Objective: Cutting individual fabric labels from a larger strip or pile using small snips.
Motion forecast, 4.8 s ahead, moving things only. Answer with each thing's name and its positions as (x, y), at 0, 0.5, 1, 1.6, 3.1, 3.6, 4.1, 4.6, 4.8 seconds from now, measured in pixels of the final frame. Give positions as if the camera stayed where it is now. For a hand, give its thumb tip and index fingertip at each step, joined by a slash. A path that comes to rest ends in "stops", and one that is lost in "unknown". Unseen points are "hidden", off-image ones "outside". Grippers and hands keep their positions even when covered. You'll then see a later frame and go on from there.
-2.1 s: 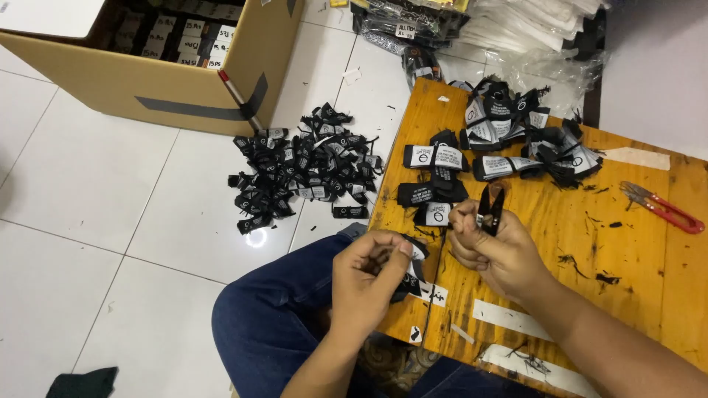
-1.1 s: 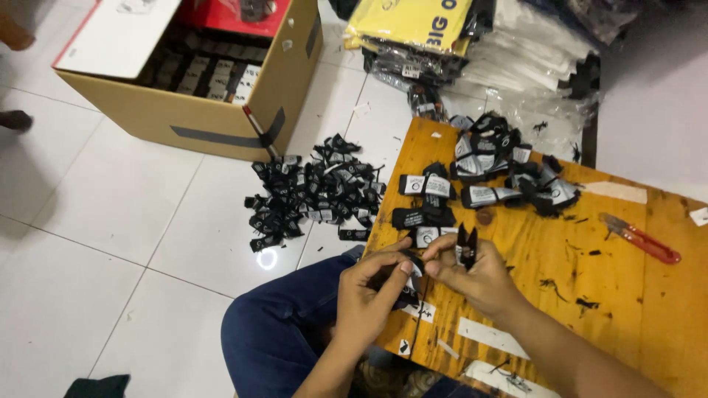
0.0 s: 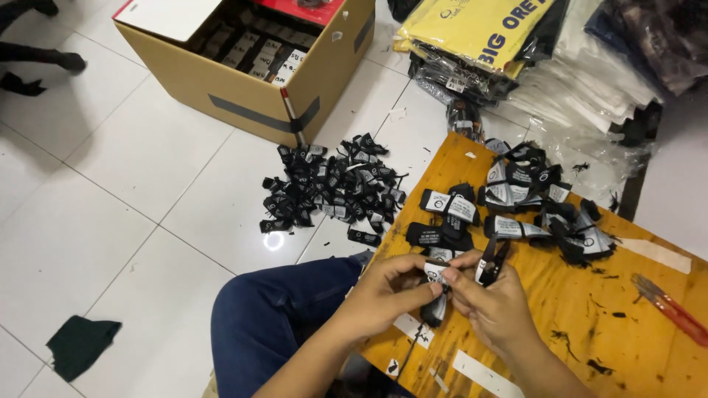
black thread snips: (491, 263) (579, 259) (684, 281) (696, 283) (675, 271) (642, 271) (667, 263) (666, 254) outside
bundle of black and white fabric labels: (436, 287) (509, 241) (610, 253) (625, 260) (602, 246) (583, 254) (585, 251) (577, 245) (577, 243)
left hand: (437, 292)/(440, 279) (502, 256)/(512, 247) (618, 272)/(631, 267) (635, 267)/(632, 258) (604, 243)/(606, 236) (599, 244)/(600, 237) (591, 256)/(586, 246) (592, 254)/(591, 247) (591, 253)/(594, 245)
right hand: (453, 277)/(451, 268) (552, 257)/(539, 267) (626, 275)/(629, 262) (647, 264)/(636, 254) (626, 257)/(643, 230) (596, 263)/(598, 254) (613, 252)/(612, 247) (618, 251)/(615, 243) (669, 243)/(662, 243)

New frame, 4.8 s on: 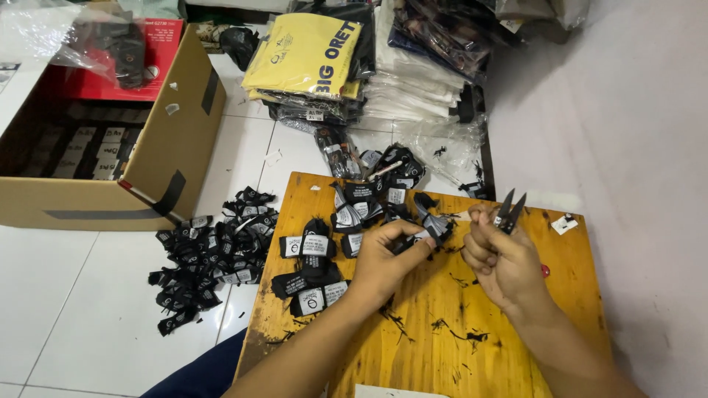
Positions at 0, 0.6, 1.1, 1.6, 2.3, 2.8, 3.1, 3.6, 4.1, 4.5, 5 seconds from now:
black thread snips: (507, 214) (445, 241) (443, 242) (443, 243) (441, 241) stops
right hand: (480, 215)/(476, 217) (453, 229)/(442, 258) (449, 227)/(452, 270) (453, 230)/(455, 267) (451, 228)/(454, 266) (450, 229)/(454, 264) (448, 229)/(450, 266) (449, 229)/(445, 266) stops

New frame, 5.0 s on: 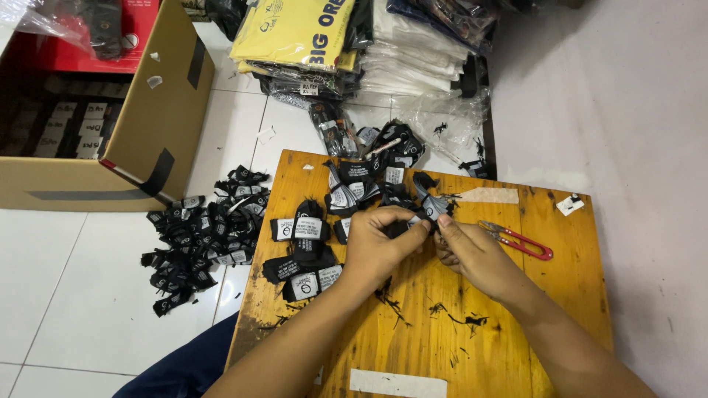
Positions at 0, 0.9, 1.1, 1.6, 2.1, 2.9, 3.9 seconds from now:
black thread snips: (436, 227) (436, 226) (435, 227) (435, 226) (435, 226) (435, 227) (471, 223)
right hand: (445, 214)/(441, 252) (443, 214)/(444, 250) (441, 213)/(444, 252) (441, 213)/(443, 253) (442, 213)/(446, 252) (443, 211)/(447, 252) (424, 229)/(431, 217)

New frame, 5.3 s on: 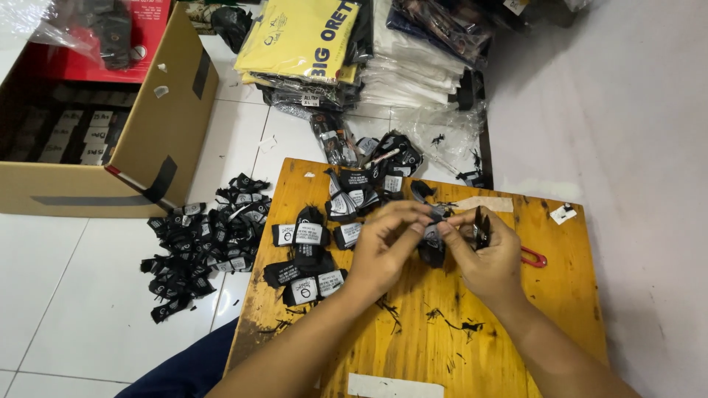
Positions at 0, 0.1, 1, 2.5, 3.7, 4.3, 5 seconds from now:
black thread snips: (481, 229) (476, 234) (479, 218) (469, 225) (439, 225) hidden hidden
bundle of black and white fabric labels: (431, 242) (429, 250) (408, 231) (402, 236) (401, 234) (406, 239) (398, 239)
left hand: (424, 225)/(431, 224) (432, 229)/(440, 229) (424, 234)/(424, 228) (422, 233)/(424, 231) (420, 229)/(424, 231) (424, 238)/(423, 235) (415, 233)/(415, 237)
right hand: (437, 223)/(443, 223) (436, 225)/(441, 224) (457, 211)/(448, 219) (479, 204)/(440, 218) (449, 210)/(445, 260) (529, 229)/(523, 242) (500, 184)/(496, 191)

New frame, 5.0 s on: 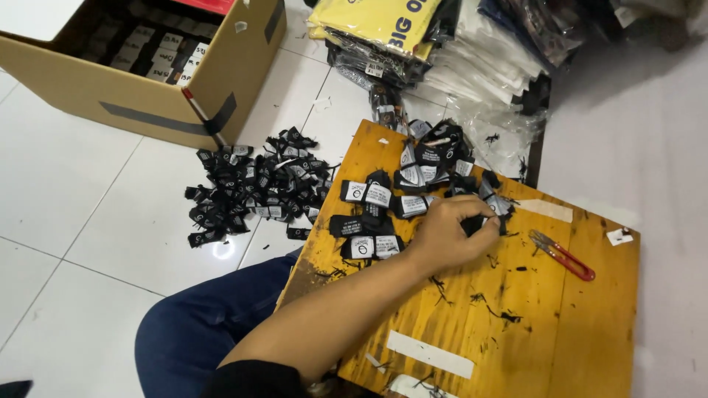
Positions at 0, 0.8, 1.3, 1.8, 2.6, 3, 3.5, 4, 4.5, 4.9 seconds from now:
left hand: (494, 222)/(493, 226) (494, 221)/(494, 224) (501, 231)/(500, 226) (503, 233)/(499, 221) (503, 223)/(497, 214) stops
right hand: (563, 200)/(557, 206) (641, 178)/(632, 183) (649, 162)/(639, 166) unknown

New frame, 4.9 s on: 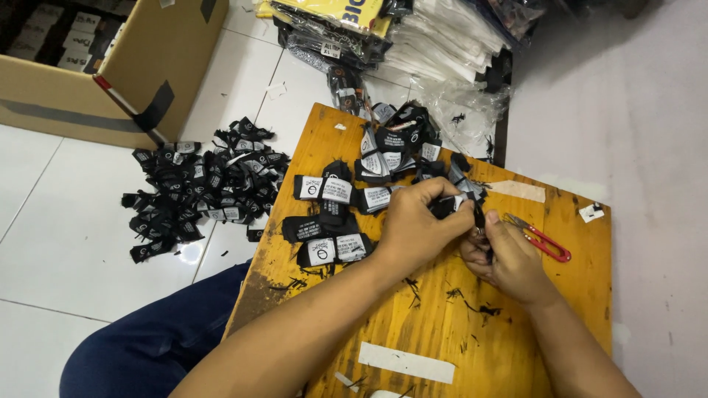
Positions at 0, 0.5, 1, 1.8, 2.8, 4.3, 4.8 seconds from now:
black thread snips: (480, 223) (480, 222) (478, 221) (481, 224) (482, 222) (537, 219) (531, 220)
bundle of black and white fabric labels: (448, 206) (449, 207) (445, 205) (447, 207) (451, 209) (468, 202) (468, 210)
left hand: (471, 208)/(461, 209) (469, 207)/(463, 209) (469, 206)/(463, 209) (470, 205)/(466, 206) (478, 210)/(472, 212) (464, 207)/(466, 160) (465, 207)/(467, 171)
right hand: (495, 209)/(486, 247) (496, 205)/(486, 246) (494, 206)/(486, 245) (498, 208)/(489, 248) (500, 205)/(492, 248) (483, 212)/(494, 203) (481, 209)/(489, 206)

